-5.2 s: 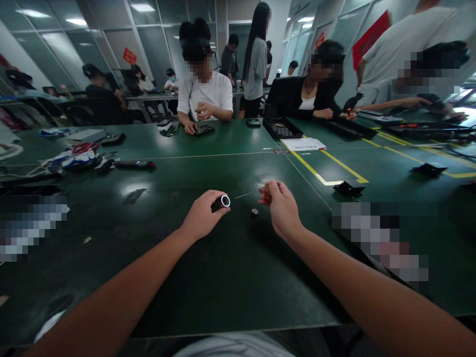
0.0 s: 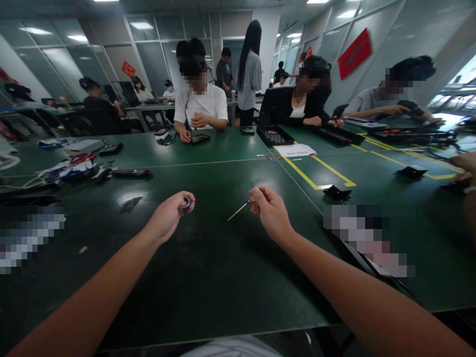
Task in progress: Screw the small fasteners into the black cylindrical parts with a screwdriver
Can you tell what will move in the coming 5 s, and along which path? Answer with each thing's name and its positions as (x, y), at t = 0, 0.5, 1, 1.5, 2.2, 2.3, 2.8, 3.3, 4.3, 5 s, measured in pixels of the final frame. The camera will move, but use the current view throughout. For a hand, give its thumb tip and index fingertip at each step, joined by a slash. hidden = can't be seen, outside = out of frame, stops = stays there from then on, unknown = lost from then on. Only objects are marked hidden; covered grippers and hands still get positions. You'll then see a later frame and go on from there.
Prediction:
small red-handled screwdriver: (246, 204) (243, 204) (241, 200) (236, 208) (238, 209) (237, 209) (238, 210) (237, 210) (246, 201) (241, 206)
black cylinder with silver rim: (184, 203) (215, 210) (216, 208) (217, 209) (217, 210) (216, 210) (218, 211) (217, 210) (221, 212) (221, 212)
left hand: (187, 205)/(193, 202) (216, 217)/(223, 210) (223, 213)/(225, 203) (224, 215)/(226, 203) (223, 216)/(226, 204) (223, 216)/(226, 203) (224, 216)/(227, 203) (223, 216)/(226, 203) (227, 216)/(230, 203) (227, 218)/(230, 206)
right hand: (253, 188)/(249, 196) (251, 190)/(247, 195) (247, 194)/(244, 195) (241, 205)/(234, 208) (241, 203)/(235, 202) (240, 206)/(235, 199) (241, 208)/(235, 200) (241, 207)/(241, 205) (255, 189)/(251, 194) (247, 198)/(241, 204)

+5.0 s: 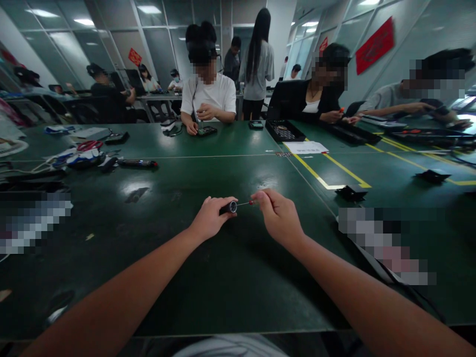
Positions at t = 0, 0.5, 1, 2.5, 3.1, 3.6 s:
small red-handled screwdriver: (252, 202) (254, 204) (258, 203) (260, 194) (265, 189) (267, 189)
black cylinder with silver rim: (229, 207) (231, 209) (232, 209) (228, 206) (235, 206) (251, 212)
small round metal insert: (234, 206) (235, 208) (236, 208) (238, 210) (256, 215) hidden
left hand: (235, 213)/(239, 201) (236, 215)/(240, 203) (235, 214)/(242, 202) (235, 212)/(235, 199) (241, 211)/(243, 198) (258, 222)/(253, 217)
right hand: (260, 193)/(252, 200) (258, 196)/(251, 195) (267, 184)/(263, 193) (273, 184)/(268, 189) (283, 182)/(277, 184) (281, 182)/(274, 184)

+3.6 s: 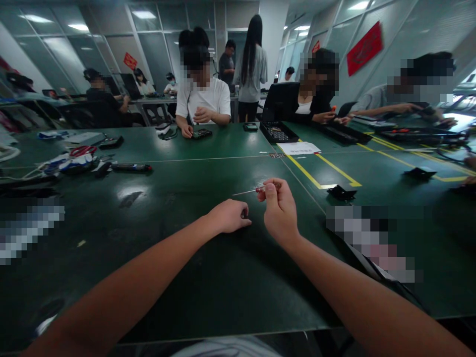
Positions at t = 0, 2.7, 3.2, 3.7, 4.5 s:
small red-handled screwdriver: (256, 190) (244, 202) (244, 202) (243, 203) (248, 205)
right hand: (269, 183)/(263, 185) (251, 191)/(246, 196) (251, 191)/(246, 196) (249, 192)/(245, 199) (250, 191)/(251, 196)

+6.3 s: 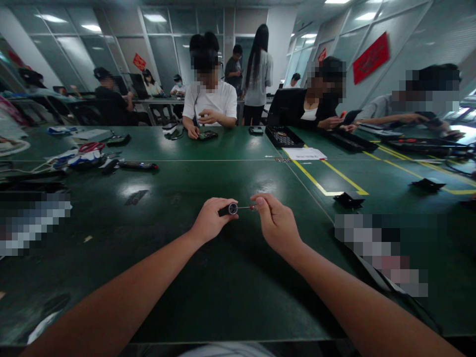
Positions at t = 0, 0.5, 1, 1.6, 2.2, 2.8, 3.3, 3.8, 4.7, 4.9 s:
right hand: (259, 200)/(250, 201) (258, 201)/(252, 196) (267, 189)/(262, 197) (264, 194)/(260, 195) (256, 202)/(248, 200) (258, 203)/(255, 195) (267, 190)/(263, 198) (268, 194)/(263, 196) (255, 209)/(250, 208) (258, 204)/(251, 209)

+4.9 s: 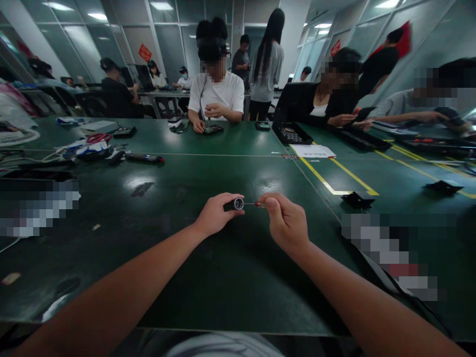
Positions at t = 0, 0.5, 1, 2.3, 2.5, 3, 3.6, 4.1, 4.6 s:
right hand: (266, 199)/(258, 204) (267, 197)/(259, 193) (267, 197)/(266, 193) (273, 190)/(268, 191) (268, 195)/(263, 196) (266, 197)/(259, 193) (266, 196)/(257, 196) (271, 189)/(267, 191) (275, 185)/(270, 191)

